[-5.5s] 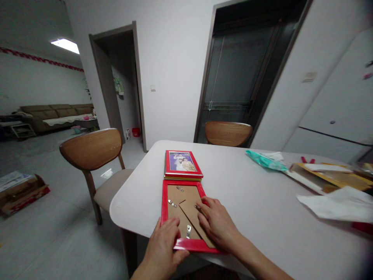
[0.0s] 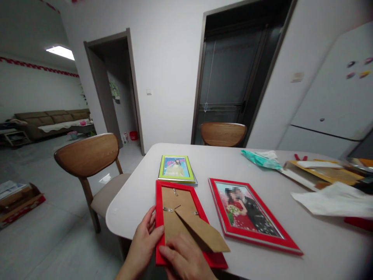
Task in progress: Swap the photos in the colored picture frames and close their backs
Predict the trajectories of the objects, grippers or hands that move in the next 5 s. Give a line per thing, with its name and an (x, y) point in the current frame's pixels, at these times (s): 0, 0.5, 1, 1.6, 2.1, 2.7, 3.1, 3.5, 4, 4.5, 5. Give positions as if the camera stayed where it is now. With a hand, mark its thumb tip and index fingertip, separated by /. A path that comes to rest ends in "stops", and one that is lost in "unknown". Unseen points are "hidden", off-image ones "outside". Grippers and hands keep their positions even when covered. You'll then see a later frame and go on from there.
red picture frame for purple photo: (184, 220) (181, 222) (183, 223) (181, 223) (182, 224) (183, 224) (182, 223) (183, 223) (190, 231) (189, 223) (191, 220)
brown backing board with pointed stand: (184, 220) (180, 222) (182, 221) (179, 221) (176, 223) (176, 224) (177, 222) (179, 224) (159, 219) (132, 220) (120, 222)
purple wedding photo with cream back: hidden hidden hidden hidden hidden hidden hidden hidden (190, 208) (188, 220) (187, 212)
left hand: (164, 224)/(158, 204) (159, 230)/(157, 211) (162, 228)/(159, 208) (161, 229)/(160, 208) (161, 229)/(160, 209) (161, 228)/(160, 209) (162, 228)/(161, 209) (163, 228)/(160, 209) (144, 208)/(146, 209) (121, 216)/(119, 210) (208, 248)/(201, 213)
right hand: (169, 261)/(160, 251) (191, 235)/(186, 234) (198, 210)/(194, 212) (169, 212)/(169, 218) (174, 201)/(173, 201) (179, 209)/(173, 203) (184, 242)/(181, 245) (191, 229)/(183, 217) (187, 209)/(183, 198) (204, 209)/(201, 196) (201, 195)/(202, 180)

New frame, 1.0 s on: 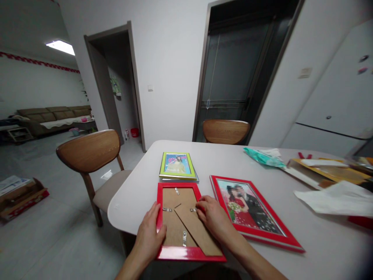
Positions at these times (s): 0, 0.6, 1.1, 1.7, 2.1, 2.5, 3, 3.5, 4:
red picture frame for purple photo: (184, 219) (182, 219) (183, 220) (183, 220) (182, 219) (183, 218) (190, 227) (189, 218) (192, 216)
brown backing board with pointed stand: (183, 217) (180, 217) (178, 219) (178, 220) (178, 218) (180, 220) (161, 215) (133, 215) (121, 217)
purple wedding photo with cream back: hidden hidden hidden hidden hidden hidden (191, 204) (189, 216) (188, 208)
left hand: (162, 223)/(160, 204) (162, 224)/(161, 204) (161, 225)/(161, 205) (161, 224)/(161, 205) (163, 224)/(162, 205) (164, 223)/(160, 205) (145, 203)/(147, 204) (122, 211)/(120, 206) (209, 243)/(202, 209)
right hand: (199, 206)/(194, 208) (170, 208)/(169, 213) (175, 197)/(174, 197) (179, 205)/(174, 199) (184, 237)/(182, 240) (191, 225)/(183, 213) (188, 205)/(184, 195) (205, 205)/(202, 193) (202, 191)/(203, 177)

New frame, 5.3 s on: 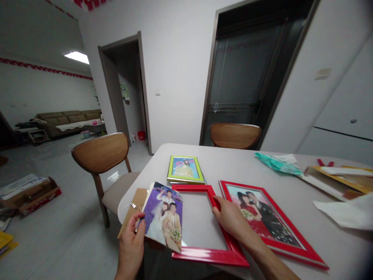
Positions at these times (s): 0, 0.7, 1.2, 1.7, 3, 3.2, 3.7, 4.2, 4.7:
brown backing board with pointed stand: (135, 210) (135, 210) (135, 210) (135, 210) (135, 210) (135, 210) (142, 218) (147, 215) (201, 219)
purple wedding photo with cream back: (164, 215) (171, 221) (172, 220) (178, 200) (200, 218) (200, 219) (200, 219) (200, 219) hidden
left hand: (146, 218)/(145, 215) (160, 243)/(159, 223) (158, 261)/(174, 232) (167, 227)/(175, 207) (193, 251)/(193, 231) (193, 251)/(193, 229) (140, 244)/(139, 216) (139, 233)/(142, 217) (197, 256)/(194, 230)
right hand: (216, 206)/(212, 198) (206, 209)/(201, 201) (192, 214)/(188, 199) (189, 193)/(186, 182) (209, 201)/(205, 199) (209, 204)/(210, 202) (163, 225)/(160, 215) (160, 239)/(157, 212) (225, 240)/(212, 218)

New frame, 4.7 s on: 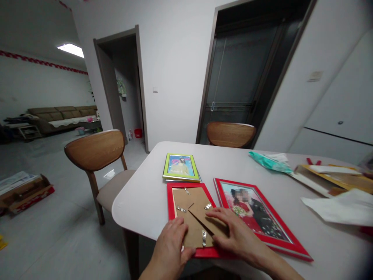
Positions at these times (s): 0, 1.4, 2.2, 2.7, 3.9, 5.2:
red picture frame for purple photo: (195, 217) (189, 212) (191, 213) (191, 213) (190, 213) (191, 208)
brown backing board with pointed stand: (194, 216) (187, 210) (191, 211) (191, 211) (188, 209) (192, 209)
left hand: (190, 253)/(188, 227) (183, 254)/(185, 238) (187, 254)/(185, 230) (187, 253)/(185, 230) (185, 255)/(184, 230) (182, 245)/(179, 224)
right hand: (218, 236)/(206, 215) (197, 237)/(188, 234) (204, 209)/(201, 209) (207, 208)/(201, 204) (176, 210)/(174, 211) (213, 184)/(208, 182)

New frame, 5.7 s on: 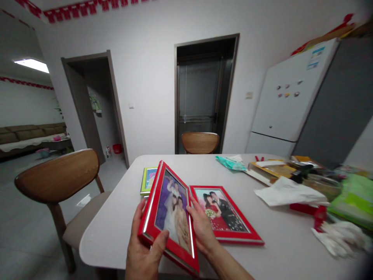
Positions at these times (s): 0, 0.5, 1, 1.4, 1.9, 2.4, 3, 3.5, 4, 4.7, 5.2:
red picture frame for purple photo: (171, 214) (221, 206) (220, 211) stops
purple wedding photo with cream back: (173, 212) (221, 204) (220, 210) stops
lime green picture frame: (149, 180) (149, 180) (149, 180) (157, 180) (156, 194) (145, 234) (163, 235) (163, 235) (161, 234) stops
brown backing board with rounded stand: hidden hidden hidden hidden hidden (156, 226) (166, 233) (166, 233) (164, 233) stops
blue photo of woman in yellow gown: (150, 180) (150, 180) (150, 180) (157, 179) (156, 192) hidden hidden hidden hidden hidden hidden
left hand: (165, 229)/(144, 204) (211, 232)/(201, 209) (167, 202)/(161, 192) (149, 199)/(145, 190) (148, 215)/(146, 208) (139, 219)/(142, 207) (143, 243)/(139, 221) (144, 246)/(140, 223) stops
right hand: (188, 205)/(188, 193) (231, 193)/(227, 186) (199, 190)/(196, 183) (171, 186)/(172, 182) (173, 189)/(174, 183) outside/(144, 251) outside/(135, 275) (181, 221)/(179, 227) (179, 219)/(178, 226) (152, 231)/(153, 235) (146, 228)/(148, 233)

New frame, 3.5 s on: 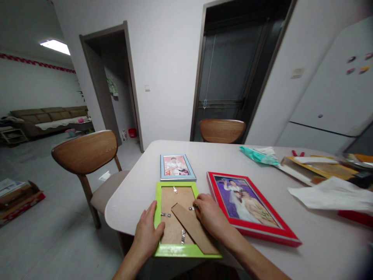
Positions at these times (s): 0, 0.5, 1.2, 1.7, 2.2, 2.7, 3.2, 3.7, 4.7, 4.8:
brown backing board with rounded stand: (182, 215) (180, 214) (179, 214) (179, 213) (179, 215) (180, 215) (179, 214) (180, 214) (129, 213) (129, 213)
left hand: (161, 223)/(156, 202) (159, 222)/(155, 202) (159, 222)/(155, 203) (159, 222)/(156, 203) (158, 222)/(156, 203) (159, 222)/(155, 203) (158, 221)/(156, 202) (161, 218)/(156, 200) (159, 229)/(156, 207) (174, 240)/(169, 214)
right hand: (198, 206)/(195, 211) (196, 204)/(194, 210) (169, 210)/(170, 214) (163, 207)/(164, 211) (173, 190)/(173, 193) (178, 218)/(169, 212) (179, 234)/(177, 235) (186, 219)/(177, 208) (199, 204)/(196, 187) (199, 200)/(198, 182)

